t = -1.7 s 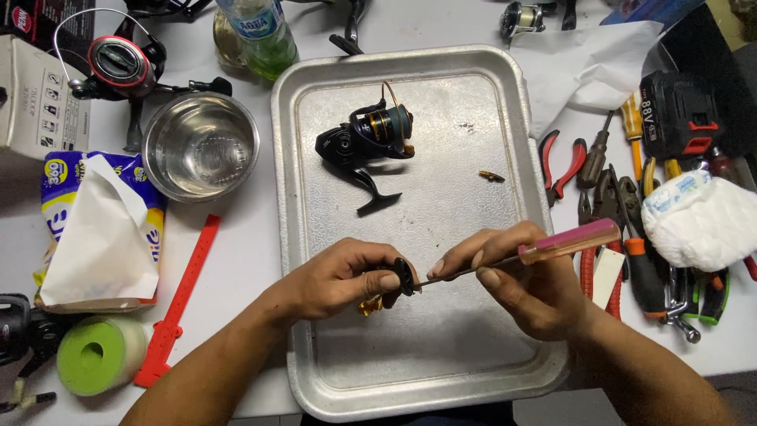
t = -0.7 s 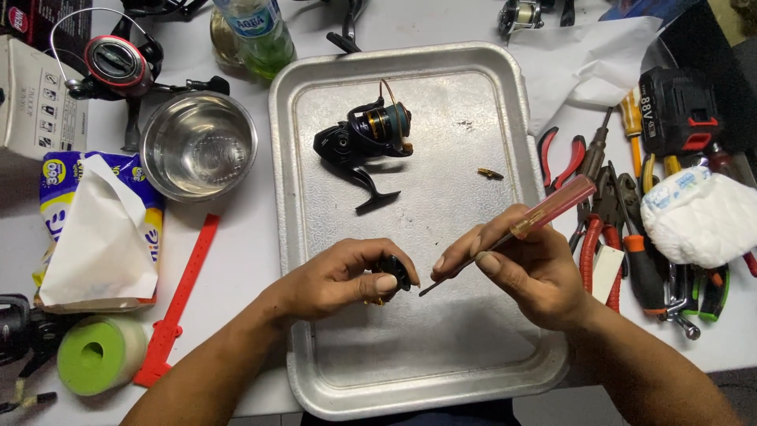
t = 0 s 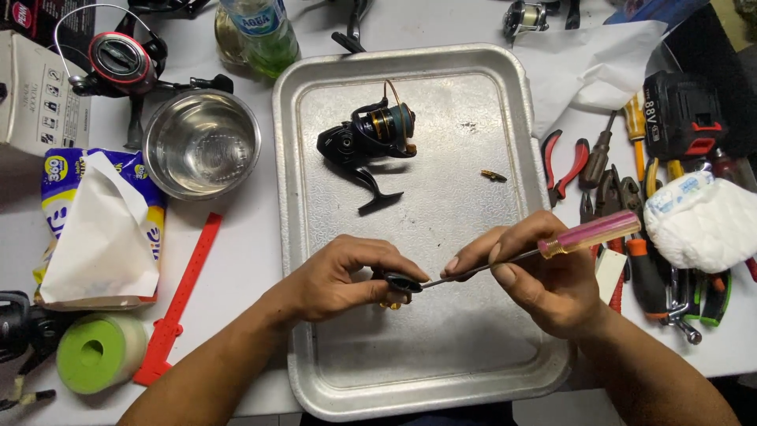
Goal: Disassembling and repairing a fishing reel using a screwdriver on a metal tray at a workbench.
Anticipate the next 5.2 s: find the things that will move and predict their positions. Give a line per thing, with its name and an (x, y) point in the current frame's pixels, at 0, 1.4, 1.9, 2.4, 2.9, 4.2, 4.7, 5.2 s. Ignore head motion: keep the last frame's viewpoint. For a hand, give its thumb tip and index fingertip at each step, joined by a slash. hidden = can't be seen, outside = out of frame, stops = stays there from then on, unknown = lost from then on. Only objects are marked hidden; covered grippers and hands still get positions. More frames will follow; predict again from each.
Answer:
pink-handled screwdriver: (535, 251) (532, 277) (513, 255) (520, 278) (518, 286) (527, 283) (529, 282) (525, 288)
gold reel handle with black knob: (396, 289) (385, 279) (383, 276) (383, 275) (383, 272) (382, 274) (381, 270) (380, 268)
left hand: (405, 298)/(427, 279) (400, 276)/(411, 253) (399, 273)/(408, 249) (400, 274)/(409, 248) (392, 264)/(403, 240) (401, 269)/(405, 247) (396, 261)/(404, 241) (394, 259)/(403, 240)
right hand: (494, 270)/(499, 258) (492, 284)/(495, 272) (485, 269)/(488, 261) (481, 282)/(493, 274) (481, 285)/(492, 280) (485, 280)/(493, 278) (492, 280)/(505, 275) (485, 283)/(493, 281)

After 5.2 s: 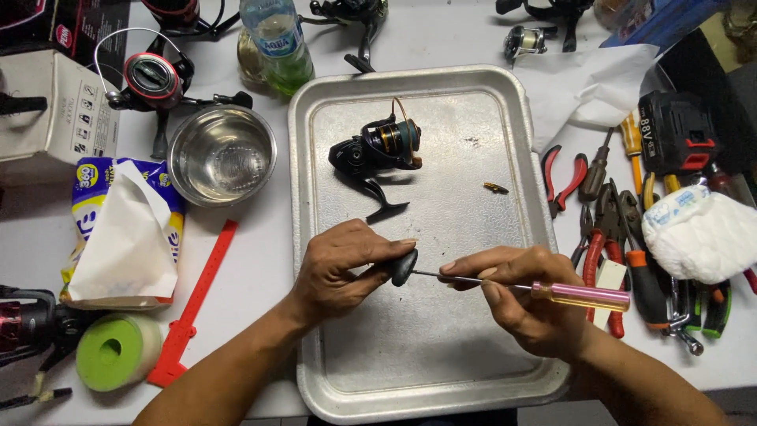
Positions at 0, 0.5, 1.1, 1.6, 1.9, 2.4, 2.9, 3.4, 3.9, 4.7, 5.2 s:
pink-handled screwdriver: (524, 288) (523, 292) (517, 290) (500, 261) (498, 271) (494, 267) (519, 279) (510, 305) (507, 286) (503, 306) (514, 297)
gold reel handle with black knob: (388, 271) (389, 270) (388, 270) (392, 280) (397, 278) (401, 286) (396, 287) (382, 301) (373, 308) (366, 302) (369, 301)
left hand: (401, 263)/(410, 244) (401, 266)/(409, 247) (402, 265)/(411, 247) (405, 279)/(415, 259) (402, 276)/(415, 256) (410, 284)/(424, 269) (388, 281)/(410, 305) (385, 280)/(384, 312) (400, 319)/(382, 318) (389, 291)/(381, 312) (394, 294)/(388, 314)
right hand: (487, 283)/(494, 281) (483, 287)/(490, 288) (479, 290)/(489, 293) (476, 268)/(483, 269) (474, 280)/(470, 274) (474, 271)/(474, 267) (488, 281)/(484, 272) (473, 299)/(471, 291) (470, 290)/(465, 289) (467, 302)/(465, 294) (481, 295)/(479, 287)

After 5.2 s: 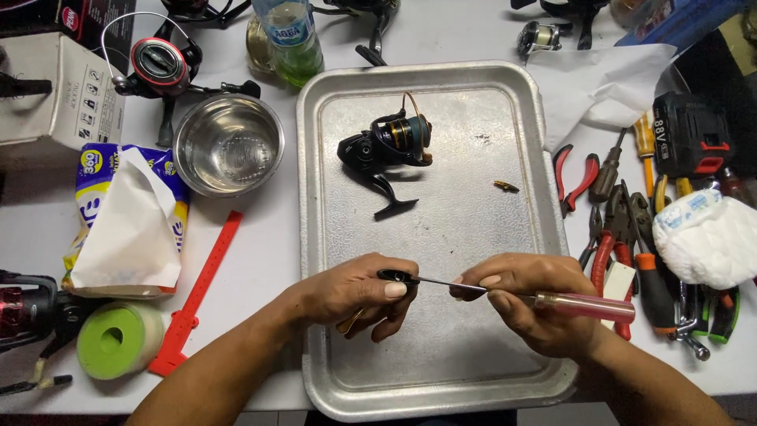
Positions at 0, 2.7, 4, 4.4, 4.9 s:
pink-handled screwdriver: (528, 297) (519, 226) (548, 236) (552, 279) (550, 277)
gold reel handle with black knob: (376, 297) (377, 347) (407, 263) stops
left hand: (404, 290)/(396, 311) outside (416, 262)/(422, 242) (404, 237)/(426, 249) (411, 234)/(425, 260)
right hand: (493, 294)/(492, 286) (490, 225)/(488, 228) (533, 233)/(502, 235) (535, 278)/(505, 268) (527, 273)/(500, 267)

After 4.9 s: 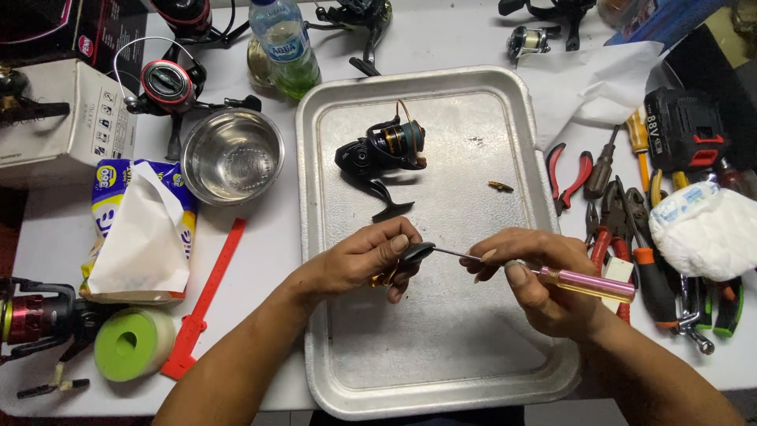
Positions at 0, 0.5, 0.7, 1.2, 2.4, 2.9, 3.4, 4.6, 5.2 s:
pink-handled screwdriver: (535, 270) (539, 255) (534, 267) (541, 259) (545, 265) (533, 278) (530, 281) stops
right hand: (512, 267)/(488, 263) (522, 252)/(494, 261) (513, 263)/(488, 266) (513, 257)/(491, 261) (519, 257)/(496, 260) (510, 267)/(491, 267) stops

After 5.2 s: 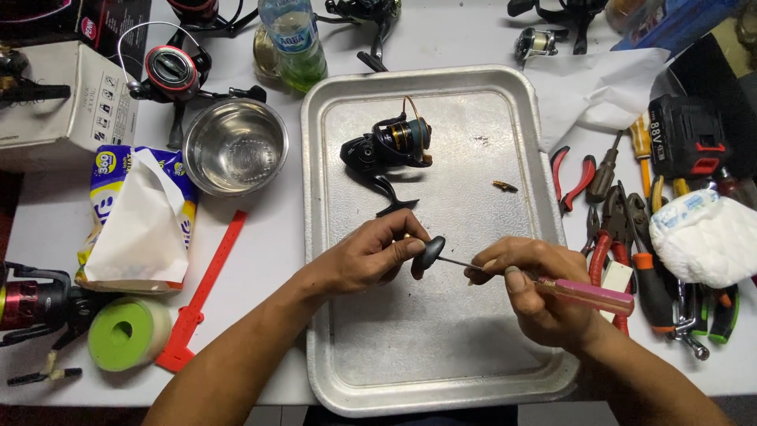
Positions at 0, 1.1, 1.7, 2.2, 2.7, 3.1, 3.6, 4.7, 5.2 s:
pink-handled screwdriver: (533, 282) (544, 265) (536, 281) (530, 292) (530, 280) (526, 251) (531, 258) (509, 310) (508, 312)
gold reel handle with black knob: (414, 257) (414, 257) (413, 256) (413, 256) (414, 258) (414, 263) (407, 259) (397, 265) (397, 265)
left hand: (420, 243)/(428, 249) (420, 240)/(427, 249) (418, 240)/(427, 247) (419, 244)/(425, 250) (418, 243)/(428, 248) (420, 245)/(432, 256) (411, 229)/(420, 258) (417, 221)/(409, 266) (418, 218)/(407, 268)
right hand: (515, 270)/(492, 274) (520, 259)/(497, 263) (518, 271)/(494, 273) (509, 282)/(486, 279) (511, 272)/(486, 275) (516, 247)/(490, 258) (522, 260)/(495, 263) (486, 276)/(477, 277) (482, 285)/(470, 287)

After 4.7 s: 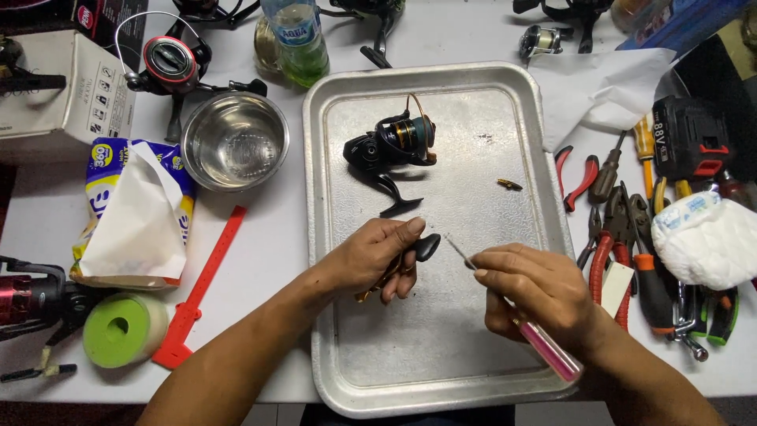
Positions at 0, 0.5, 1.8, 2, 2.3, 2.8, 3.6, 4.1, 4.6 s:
pink-handled screwdriver: (513, 310) (514, 312) (530, 297) (524, 306) (522, 302) (541, 276) (542, 280) (539, 282) (538, 304)
left hand: (420, 219)/(411, 263) (421, 215)/(410, 266) (424, 221)/(413, 263) (424, 226)/(415, 261) (424, 221)/(417, 260) (422, 221)/(422, 258) (422, 226)/(424, 261) (422, 230)/(426, 265) (423, 241)/(422, 261)
right hand: (491, 275)/(481, 277) (487, 285)/(475, 286) (506, 285)/(486, 282) (500, 291)/(482, 289) (497, 287)/(480, 287) (518, 271)/(495, 275) (519, 275)/(495, 280) (515, 281)/(493, 284) (513, 290)/(496, 290)

